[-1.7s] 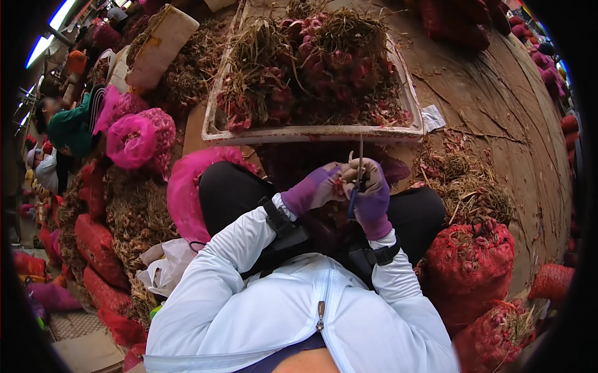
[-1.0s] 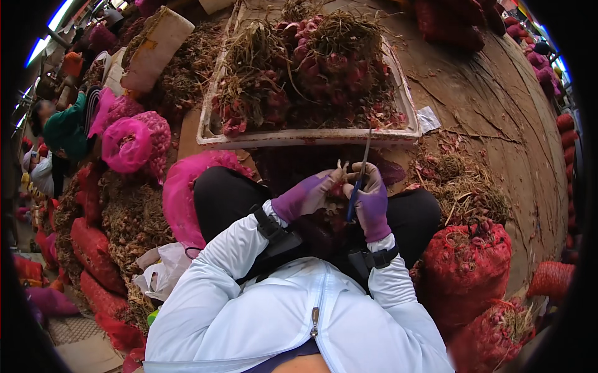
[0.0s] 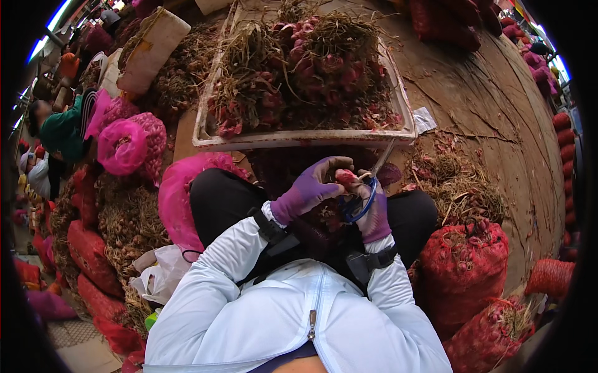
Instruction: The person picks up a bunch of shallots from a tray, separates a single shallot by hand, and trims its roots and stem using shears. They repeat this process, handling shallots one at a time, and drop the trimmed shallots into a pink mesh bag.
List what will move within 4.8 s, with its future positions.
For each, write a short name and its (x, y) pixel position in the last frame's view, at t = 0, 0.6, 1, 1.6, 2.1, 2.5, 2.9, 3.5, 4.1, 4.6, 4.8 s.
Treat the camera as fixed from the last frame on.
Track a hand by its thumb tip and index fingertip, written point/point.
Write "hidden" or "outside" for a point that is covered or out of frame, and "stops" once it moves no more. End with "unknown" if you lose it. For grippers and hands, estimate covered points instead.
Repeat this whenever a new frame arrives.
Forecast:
blue-handled shears: (371, 177) (362, 178) (371, 178) (373, 178) (379, 176) (366, 180) (377, 177) (399, 179) (350, 201) stops
small shallot cluster with dry stems: (346, 177) (338, 172) (348, 177) (350, 181) (347, 192) (339, 201) (345, 190) (344, 185) (327, 174) (323, 181) (323, 186)
left hand: (342, 186)/(348, 160) (334, 171)/(343, 160) (345, 188)/(349, 163) (344, 194)/(354, 166) (342, 179)/(358, 182) (343, 185)/(347, 198) (336, 180)/(352, 187) (339, 180)/(349, 178) (321, 160)/(332, 163) (323, 163)/(330, 173) (328, 170)/(327, 184)
right hand: (354, 187)/(362, 171) (344, 182)/(355, 167) (353, 178)/(363, 168) (353, 186)/(360, 172) (365, 185)/(372, 164) (353, 190)/(356, 169) (360, 188)/(366, 167) (381, 177)/(393, 162) (335, 217)/(344, 201) (337, 220)/(347, 203) (338, 216)/(351, 198)

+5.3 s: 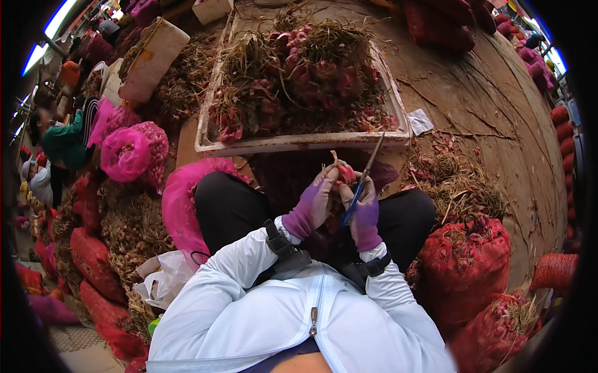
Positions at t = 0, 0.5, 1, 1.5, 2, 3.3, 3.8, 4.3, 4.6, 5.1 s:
blue-handled shears: (362, 181) (355, 180) (356, 182) (346, 193) (339, 198) (349, 180) (345, 177) (354, 196) (376, 185) (349, 156)
small shallot cluster with dry stems: (343, 173) (335, 183) (333, 181) (317, 165) (322, 169) (333, 189) (332, 183) (330, 193) (329, 181) (304, 136)
left hand: (332, 170)/(347, 167) (342, 182)/(340, 175) (339, 171)/(334, 166) (307, 143)/(317, 156) (312, 149)/(325, 158) (331, 175)/(339, 187) (328, 163)/(335, 178) (328, 163)/(337, 180) (314, 153)/(331, 169) (292, 123)/(308, 127)
right hand: (346, 185)/(350, 176) (341, 191)/(349, 174) (342, 189)/(352, 173) (326, 213)/(348, 186) (322, 215)/(341, 192) (333, 189)/(342, 176) (330, 193)/(346, 174) (342, 198)/(347, 183) (354, 191)/(365, 176) (327, 166)/(349, 144)

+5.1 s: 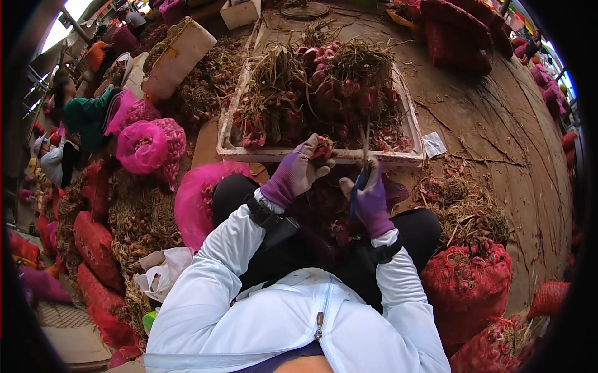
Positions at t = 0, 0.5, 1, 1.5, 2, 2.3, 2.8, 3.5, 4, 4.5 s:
blue-handled shears: (363, 172) (347, 190) (351, 202) (358, 188) (370, 190) (368, 193) (362, 192) (351, 201) (379, 194) (366, 195)
small shallot cluster with dry stems: (322, 149) (332, 160) (336, 173) (347, 187) (347, 191) (349, 196) (337, 187) (326, 174) hidden hidden
left hand: (312, 136)/(327, 140) (328, 152)/(339, 159) (327, 160)/(340, 167) (342, 180)/(350, 180) (348, 190)/(353, 185) (354, 200)/(359, 192) (333, 185)/(342, 171) (324, 172)/(334, 156) (189, 180)/(192, 179) (284, 112)/(287, 101)
right hand: (342, 179)/(365, 160) (332, 203)/(350, 182) (339, 202)/(348, 199) (350, 200)/(362, 180) (358, 194)/(368, 183) (359, 197)/(370, 184) (345, 197)/(360, 179) (339, 212)/(353, 197) (363, 196)/(373, 180) (349, 201)/(359, 186)

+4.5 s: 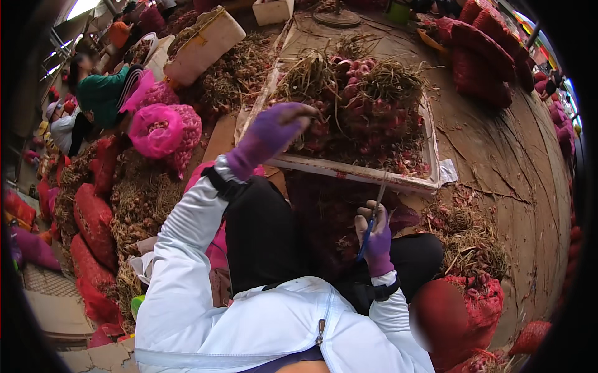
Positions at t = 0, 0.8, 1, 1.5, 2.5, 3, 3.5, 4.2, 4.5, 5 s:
blue-handled shears: (375, 214) (367, 210) (364, 216) (362, 220) (392, 216) (410, 232) (357, 226) (361, 229) (388, 226) (378, 201)
small red shallot: hidden (363, 168) (359, 181) (360, 189) (364, 217) (352, 215) (340, 181) (329, 194) hidden hidden
left hand: (306, 122)/(311, 111) (366, 178)/(369, 140) (354, 192)/(366, 142) (359, 199)/(366, 152) (358, 223)/(379, 181) (356, 222)/(359, 213) (331, 169)/(342, 174) (319, 176)/(330, 185) (195, 162)/(200, 164) (234, 152)/(229, 138)
right hand: (357, 218)/(369, 204) (349, 225)/(370, 206) (344, 228)/(364, 210) (345, 227)/(361, 220) (373, 214)/(385, 205) (400, 239)/(406, 217) (338, 239)/(356, 220) (345, 237)/(348, 229) (378, 231)/(380, 214) (368, 207)/(365, 194)

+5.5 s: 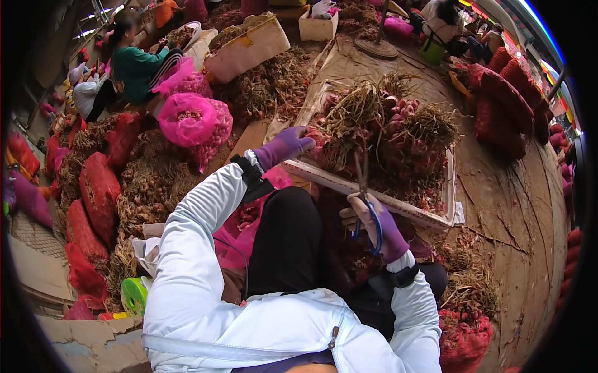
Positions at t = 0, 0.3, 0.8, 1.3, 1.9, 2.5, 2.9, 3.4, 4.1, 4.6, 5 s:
blue-handled shears: (363, 196) (338, 185) (341, 180) (401, 221) (398, 235) (407, 236) (392, 235) (413, 237) (380, 250) (404, 247) (399, 245)
pink shallot cluster with long pale stems: (315, 143) (311, 131) (309, 143) (383, 222) (387, 237) (379, 237) (381, 240) (385, 225) (379, 210) (385, 236) (386, 244)
left hand: (313, 144)/(309, 136) (309, 126)/(308, 129) (298, 136)/(306, 144) (374, 231)/(379, 216) (378, 246)/(382, 224) (374, 237)/(385, 216) (368, 243)/(392, 214) (380, 217)/(382, 213) (376, 209)/(373, 196) (386, 227)/(385, 228) (389, 237)/(389, 233)
right hand: (358, 198)/(352, 199) (333, 176)/(323, 189) (331, 171)/(329, 186) (377, 231)/(397, 209) (383, 242)/(394, 227) (397, 239)/(408, 228) (386, 237)/(392, 227) (399, 235)/(404, 228) (370, 255)/(365, 252) (386, 247)/(401, 237) (385, 247)/(396, 236)

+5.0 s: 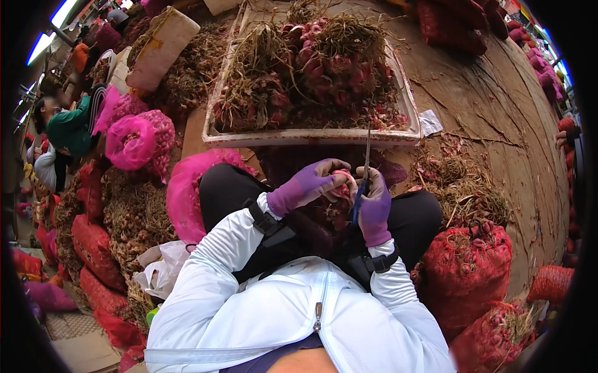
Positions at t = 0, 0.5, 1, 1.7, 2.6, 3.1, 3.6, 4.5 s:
blue-handled shears: (364, 178) (359, 183) (370, 182) (356, 194) (350, 195) (345, 192) (353, 196) (362, 180)
pink shallot cluster with long pale stems: (342, 184) (338, 182) (346, 192) (329, 160) (330, 171) (335, 178) (335, 190) (337, 169)
left hand: (345, 174)/(349, 169) (342, 171)/(343, 170) (346, 189)/(355, 171) (320, 148)/(335, 153) (328, 160)/(328, 172) (324, 168)/(332, 182) (329, 182)/(334, 195) (332, 171)/(341, 178)
right hand: (349, 185)/(358, 170) (345, 193)/(352, 175) (356, 189)/(358, 176) (335, 203)/(349, 182) (363, 191)/(339, 198) (340, 194)/(335, 187) (344, 195)/(345, 193) (343, 187)/(360, 169)

